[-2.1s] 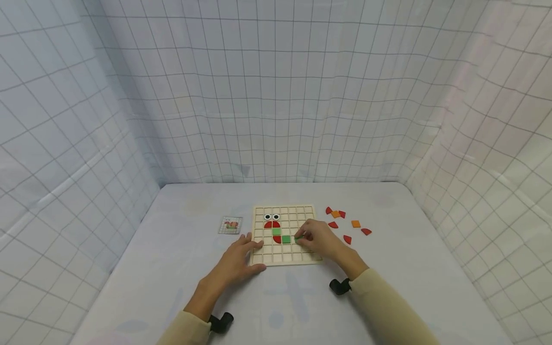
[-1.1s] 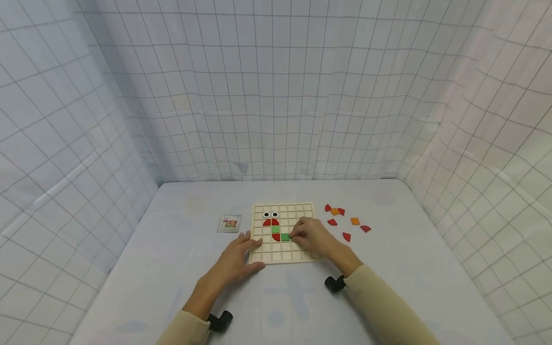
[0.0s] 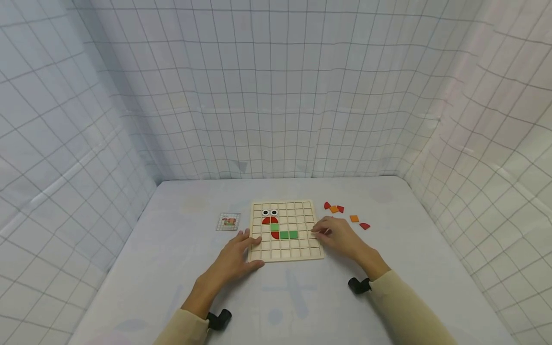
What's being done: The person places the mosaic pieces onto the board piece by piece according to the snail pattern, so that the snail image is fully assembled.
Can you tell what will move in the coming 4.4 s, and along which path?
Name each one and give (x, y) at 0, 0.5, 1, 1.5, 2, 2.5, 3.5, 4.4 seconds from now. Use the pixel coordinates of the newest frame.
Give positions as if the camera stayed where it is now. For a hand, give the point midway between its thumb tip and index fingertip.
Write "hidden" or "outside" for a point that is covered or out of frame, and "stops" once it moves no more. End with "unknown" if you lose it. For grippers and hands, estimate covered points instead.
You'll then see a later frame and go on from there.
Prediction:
red quarter-circle tile: (346, 234) (346, 234) (346, 234) (344, 233) (342, 231) (340, 229) (315, 227) (303, 231)
right hand: (306, 235) (329, 233) (334, 235) (333, 236) (333, 230) (330, 228) (304, 228) (291, 229)

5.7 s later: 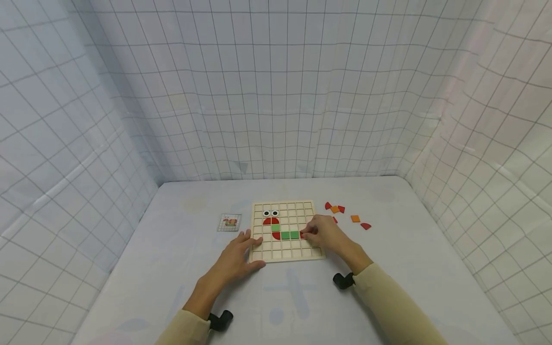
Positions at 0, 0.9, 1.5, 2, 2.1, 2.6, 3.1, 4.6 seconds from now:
red quarter-circle tile: (328, 206) (328, 206) (328, 206) (328, 205) (328, 205) (328, 205) (328, 206) (317, 206)
right hand: (295, 236) (304, 231) (316, 211) (316, 206) (317, 206) (317, 208) (317, 209) (305, 206)

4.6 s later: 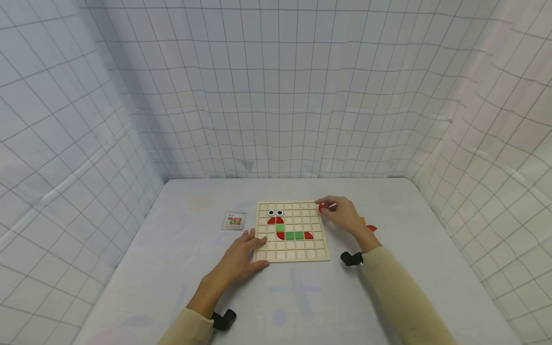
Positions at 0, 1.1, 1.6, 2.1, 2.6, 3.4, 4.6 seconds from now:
red quarter-circle tile: (322, 207) (290, 217) stops
right hand: (310, 206) (280, 215) (280, 218) (280, 220) (284, 220) (318, 220) (325, 225)

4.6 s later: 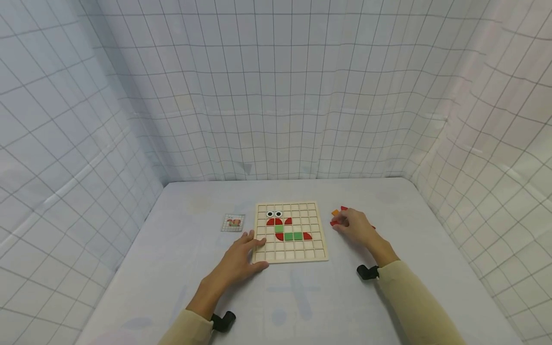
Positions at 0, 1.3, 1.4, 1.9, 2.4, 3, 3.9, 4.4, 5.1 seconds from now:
red quarter-circle tile: (335, 222) (319, 221) (316, 221) (302, 221) (290, 225) stops
right hand: (324, 225) (309, 220) (307, 220) (293, 220) (282, 224) (278, 227) (278, 230) (278, 229) (283, 226)

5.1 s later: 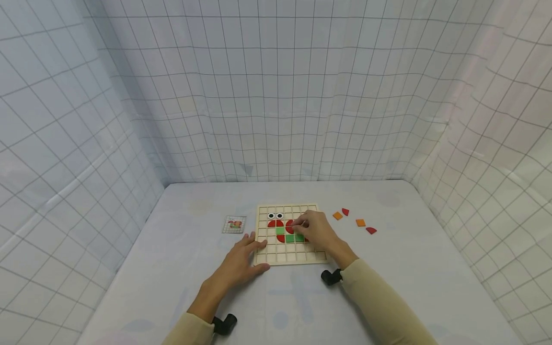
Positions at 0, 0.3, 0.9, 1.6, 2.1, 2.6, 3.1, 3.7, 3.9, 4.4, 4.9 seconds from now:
orange square tile: (337, 216) (337, 216) (337, 216) (337, 216) (337, 218) (335, 219) (325, 217) (307, 222) (304, 222) (300, 223) (299, 222)
right hand: (284, 228) (290, 225) (311, 217) (326, 218) (327, 218) (325, 217) (315, 217) (296, 223) (292, 224) (289, 224) (287, 224)

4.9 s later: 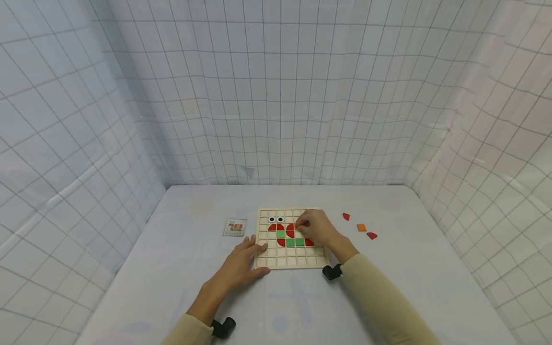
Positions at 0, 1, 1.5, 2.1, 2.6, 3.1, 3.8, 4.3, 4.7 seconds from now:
orange square tile: (361, 227) (361, 227) (361, 227) (361, 228) (361, 228) (358, 228) (347, 228) (327, 228) (308, 232)
right hand: (288, 228) (312, 226) (342, 225) (352, 230) (353, 229) (349, 229) (338, 228) (318, 229) (299, 233)

